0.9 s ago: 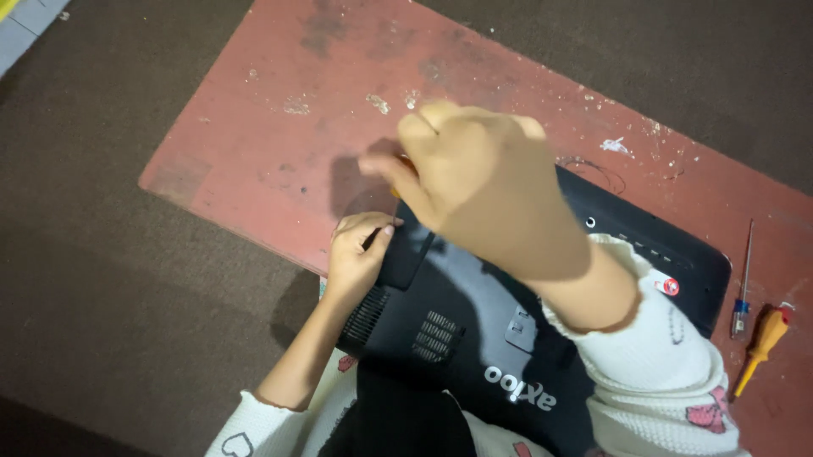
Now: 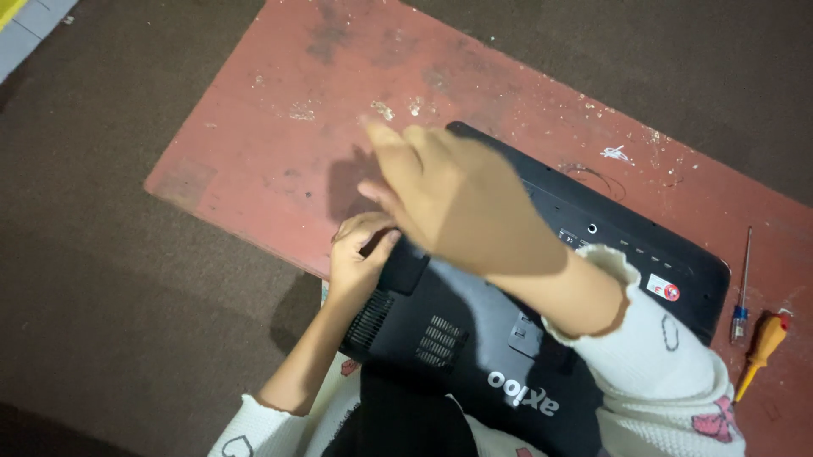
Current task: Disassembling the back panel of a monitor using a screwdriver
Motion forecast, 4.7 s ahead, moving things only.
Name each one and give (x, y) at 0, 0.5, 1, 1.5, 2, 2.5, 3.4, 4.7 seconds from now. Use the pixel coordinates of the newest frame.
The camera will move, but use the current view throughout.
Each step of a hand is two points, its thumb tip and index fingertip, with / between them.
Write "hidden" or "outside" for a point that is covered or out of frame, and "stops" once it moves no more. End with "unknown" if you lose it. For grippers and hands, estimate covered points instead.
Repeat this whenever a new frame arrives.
screwdriver with translucent amber handle: (404, 187) (402, 190) (401, 201) (410, 179) (407, 195) (404, 192) (400, 188) (643, 343)
black Axioo monitor: (536, 315) (536, 315) (536, 315) (536, 315) (536, 315) (536, 315) (536, 315) (555, 274)
left hand: (396, 234)/(395, 226) (393, 232)/(398, 227) (392, 230)/(399, 230) (391, 230)/(400, 230) (390, 231)/(400, 228) (396, 233)/(400, 225) (293, 204)/(305, 185) (392, 270)/(403, 267)
right hand: (368, 185)/(397, 155) (372, 177)/(422, 170) (417, 190)/(382, 187) (403, 165)/(419, 149) (370, 157)/(421, 170) (401, 202)/(405, 212) (359, 200)/(381, 187) (653, 297)/(651, 274)

